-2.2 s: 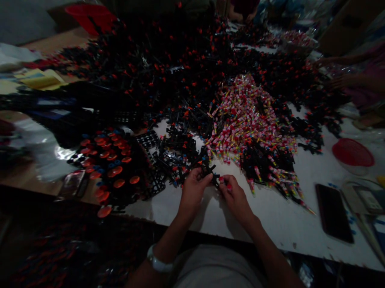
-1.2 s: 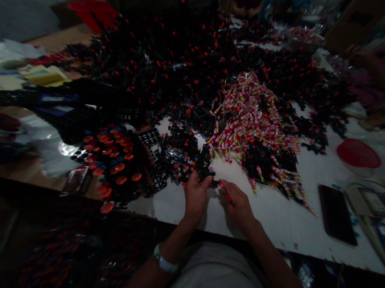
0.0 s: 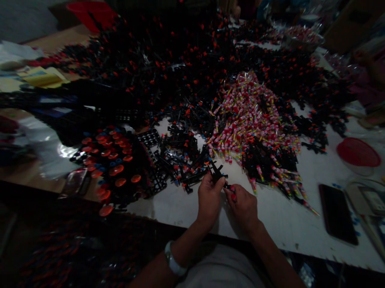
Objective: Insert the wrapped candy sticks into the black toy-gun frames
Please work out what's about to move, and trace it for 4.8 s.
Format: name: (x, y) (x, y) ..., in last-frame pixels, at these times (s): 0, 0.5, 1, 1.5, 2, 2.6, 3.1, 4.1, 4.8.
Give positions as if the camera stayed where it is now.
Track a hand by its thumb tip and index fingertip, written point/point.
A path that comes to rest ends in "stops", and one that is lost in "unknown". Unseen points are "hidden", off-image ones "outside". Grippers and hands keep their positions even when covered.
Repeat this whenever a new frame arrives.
black toy-gun frame: (216, 174) (237, 168) hidden hidden hidden hidden hidden hidden hidden
black toy-gun frame: hidden hidden (197, 175) (209, 173) (204, 179) (202, 180) (273, 160) hidden hidden
black toy-gun frame: hidden hidden hidden hidden hidden hidden (193, 156) (203, 174) (204, 178)
bunch of wrapped candy sticks: (232, 193) (250, 186) (214, 176) (233, 179) (231, 186) (222, 193) (276, 173) (225, 181) (225, 184)
left hand: (224, 177)/(221, 175) (224, 177)/(223, 173) (198, 184)/(197, 174) (213, 180)/(206, 172) (216, 179)/(216, 184) (215, 180)/(213, 187) (213, 166)/(205, 158) (213, 175)/(212, 177) (215, 180)/(214, 183)
right hand: (226, 191)/(229, 192) (244, 181)/(246, 179) (215, 175)/(214, 175) (224, 176)/(223, 179) (226, 186)/(221, 181) (222, 194)/(216, 185) (260, 173)/(266, 161) (220, 182)/(220, 180) (223, 187)/(221, 180)

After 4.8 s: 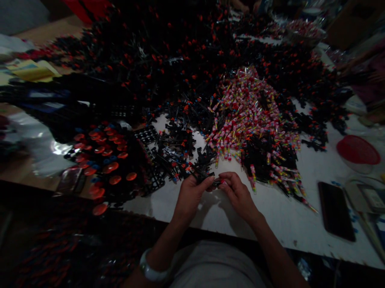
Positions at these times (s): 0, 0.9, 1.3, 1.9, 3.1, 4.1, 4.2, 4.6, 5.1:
black toy-gun frame: (203, 176) (243, 165) hidden hidden hidden hidden hidden hidden hidden
black toy-gun frame: hidden hidden (203, 164) (200, 167) (202, 180) (201, 178) (202, 176) (277, 161) hidden
black toy-gun frame: hidden hidden hidden hidden hidden hidden hidden (185, 150) (189, 164)
bunch of wrapped candy sticks: hidden hidden hidden (219, 148) (227, 180) (224, 194) (225, 198) (283, 176) (220, 164)
left hand: (214, 177)/(213, 181) (217, 170)/(217, 166) (206, 170)/(204, 159) (202, 174)/(200, 162) (213, 178)/(214, 179) (213, 177)/(211, 184) (215, 177)/(213, 184) (199, 154)/(191, 148) (199, 165)/(197, 164)
right hand: (222, 185)/(220, 177) (243, 178)/(249, 165) (217, 160)/(218, 157) (213, 152)/(219, 149) (216, 184)/(220, 178) (220, 192)/(217, 187) (219, 193)/(217, 191) (273, 170)/(276, 160) (212, 166)/(213, 159)

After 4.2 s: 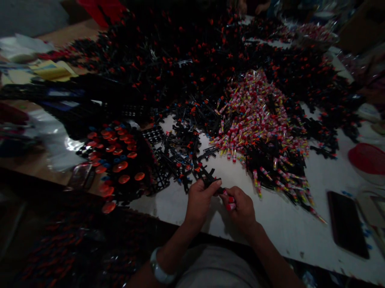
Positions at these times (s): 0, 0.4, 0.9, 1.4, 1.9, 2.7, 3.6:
black toy-gun frame: (208, 178) (285, 167) hidden hidden hidden hidden hidden
black toy-gun frame: hidden (191, 151) (195, 165) (207, 165) (209, 167) (211, 167) (253, 160)
bunch of wrapped candy sticks: (230, 202) (291, 183) (226, 167) (228, 180) (229, 184) (230, 185) (244, 166)
left hand: (221, 181)/(219, 187) (205, 156)/(197, 150) (205, 167)/(203, 166) (217, 173)/(210, 178) (218, 176)/(213, 180) (220, 178)/(215, 181) (205, 160)/(205, 156)
right hand: (224, 197)/(222, 194) (281, 176)/(284, 166) (218, 169)/(219, 162) (221, 185)/(224, 180) (225, 184)/(223, 185) (226, 187)/(225, 187) (248, 168)/(245, 159)

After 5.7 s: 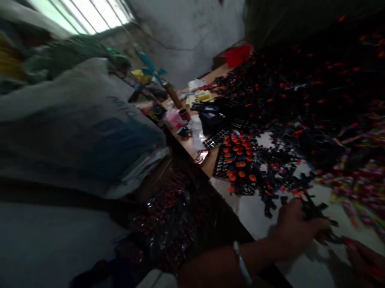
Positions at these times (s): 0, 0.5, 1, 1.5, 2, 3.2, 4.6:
black toy-gun frame: (316, 212) (316, 215) outside hidden hidden hidden hidden
black toy-gun frame: hidden hidden hidden (299, 178) (311, 189) (310, 206) hidden
bunch of wrapped candy sticks: hidden hidden outside (338, 204) (331, 203) (351, 241) (348, 203)
left hand: (335, 225)/(315, 214) (335, 227)/(317, 217) (302, 190)/(300, 184) (294, 186)/(299, 182) (306, 193)/(303, 193) (333, 222)/(327, 221) (304, 198)/(314, 185)

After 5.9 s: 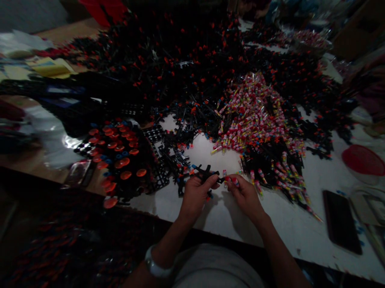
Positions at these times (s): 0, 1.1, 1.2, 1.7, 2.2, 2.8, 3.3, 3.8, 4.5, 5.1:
black toy-gun frame: hidden (195, 183) (200, 193) (214, 186) (210, 176) (208, 177) (233, 167) hidden hidden hidden
black toy-gun frame: hidden hidden hidden hidden hidden hidden hidden (197, 180) (204, 176) (207, 180)
bunch of wrapped candy sticks: (232, 181) (196, 184) (199, 184) (223, 196) (232, 187) (227, 186) (248, 179) hidden hidden hidden
wrapped candy stick: (224, 174) (224, 174) (224, 174) (224, 174) (224, 174) (224, 174) (224, 174) (220, 176) (217, 183) (221, 195)
left hand: (217, 175)/(216, 175) (192, 196)/(193, 200) (193, 195)/(194, 201) (215, 185)/(220, 189) (219, 181)/(218, 180) (217, 179)/(216, 178) (217, 181)/(216, 175) (201, 194)/(203, 187) (193, 177)/(200, 181) (210, 173)/(202, 169)
right hand: (228, 183)/(225, 180) (194, 187)/(199, 178) (198, 187)/(202, 181) (219, 199)/(217, 189) (231, 191)/(227, 185) (228, 189)/(222, 185) (247, 185)/(245, 179) (221, 176)/(221, 176) (213, 183)/(215, 175) (216, 193)/(216, 193)

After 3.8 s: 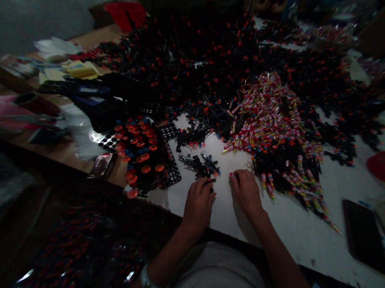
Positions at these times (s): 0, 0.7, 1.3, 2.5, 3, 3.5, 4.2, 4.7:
black toy-gun frame: (208, 178) (215, 174) (218, 179) (217, 175) (256, 164) hidden hidden hidden
black toy-gun frame: hidden hidden hidden (200, 176) (200, 176) (202, 173) (200, 183) (199, 185)
wrapped candy stick: (233, 175) (232, 181) (234, 193) (232, 187) (267, 175) hidden hidden hidden
bunch of wrapped candy sticks: hidden hidden hidden hidden hidden (233, 143) (226, 165) (224, 168)
left hand: (211, 192)/(213, 185) (205, 174)/(211, 179) (221, 172)/(212, 167) (226, 179)/(223, 180) (224, 177)/(222, 172) (209, 180)/(206, 168) (202, 180)/(197, 176) (200, 186)/(194, 181)
right hand: (232, 176)/(231, 175) (223, 181)/(226, 173) (227, 192)/(226, 192) (233, 193)/(228, 185) (263, 183)/(264, 171) (221, 154)/(223, 143) (233, 165)/(227, 160) (232, 166)/(230, 164)

